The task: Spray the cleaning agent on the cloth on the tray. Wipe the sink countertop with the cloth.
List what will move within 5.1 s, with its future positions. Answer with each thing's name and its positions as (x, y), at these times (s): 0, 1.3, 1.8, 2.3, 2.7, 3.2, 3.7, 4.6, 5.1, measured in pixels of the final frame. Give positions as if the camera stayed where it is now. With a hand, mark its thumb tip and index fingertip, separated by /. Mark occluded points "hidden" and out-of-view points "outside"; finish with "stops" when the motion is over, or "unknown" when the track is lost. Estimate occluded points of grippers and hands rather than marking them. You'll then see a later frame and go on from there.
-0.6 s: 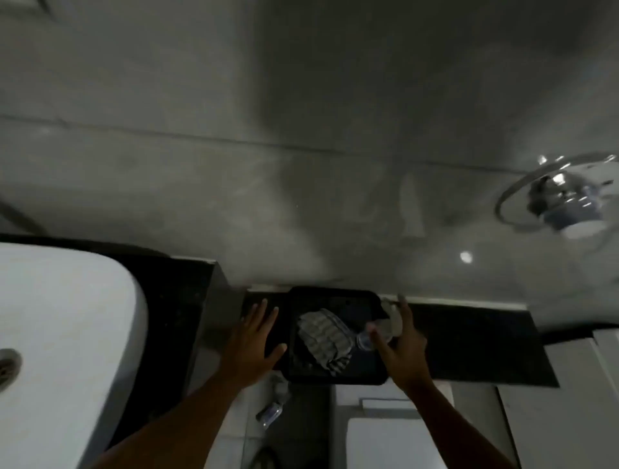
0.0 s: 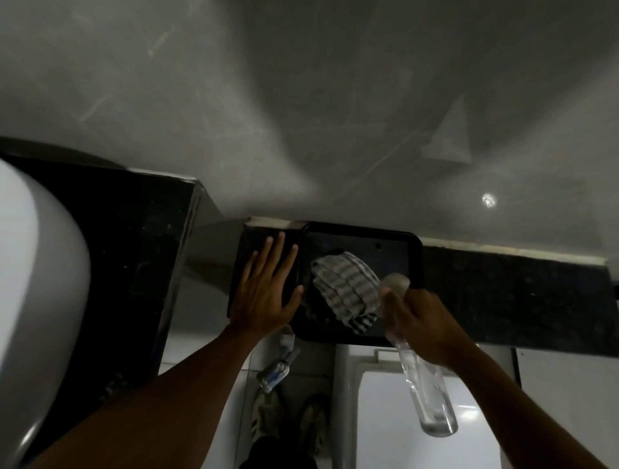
clear spray bottle: (418, 366) (431, 272) (426, 274) stops
checkered cloth: (347, 289) (347, 289) (347, 289) (348, 284) (256, 308) (123, 328) outside outside (130, 298)
left hand: (300, 284)/(292, 246) (300, 287)/(291, 248) (318, 298)/(306, 257) (344, 326)/(340, 288) (249, 440)/(211, 387) outside outside outside outside
right hand: (387, 292)/(378, 312) (442, 251)/(426, 239) (418, 321)/(424, 310) (350, 293)/(356, 285) (262, 321)/(244, 299) (79, 395)/(99, 332) outside outside (81, 355)/(102, 294)

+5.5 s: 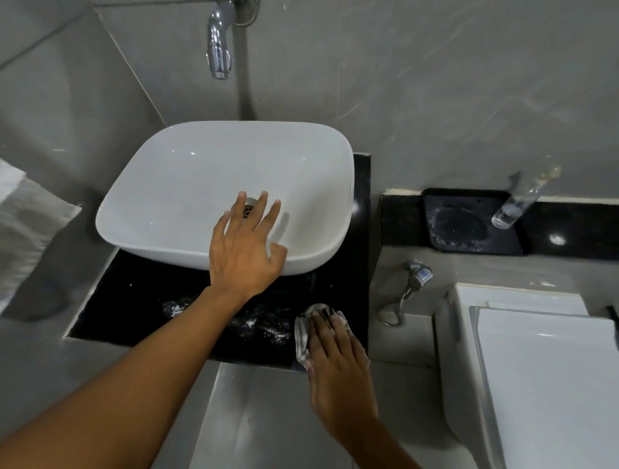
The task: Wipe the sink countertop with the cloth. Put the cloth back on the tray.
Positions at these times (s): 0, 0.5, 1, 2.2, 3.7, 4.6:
checkered cloth: (319, 332) (333, 327) (176, 300) (104, 310) (283, 346) (354, 342)
left hand: (275, 246)/(274, 207) (358, 348)/(342, 312) (186, 314)/(183, 285) (116, 309)/(94, 295) (309, 349)/(278, 330) (352, 402)/(356, 349)
right hand: (308, 376)/(308, 331) (279, 209)/(314, 176) (284, 211)/(319, 176) (281, 211)/(316, 177) (284, 211)/(314, 179) (349, 369)/(351, 328)

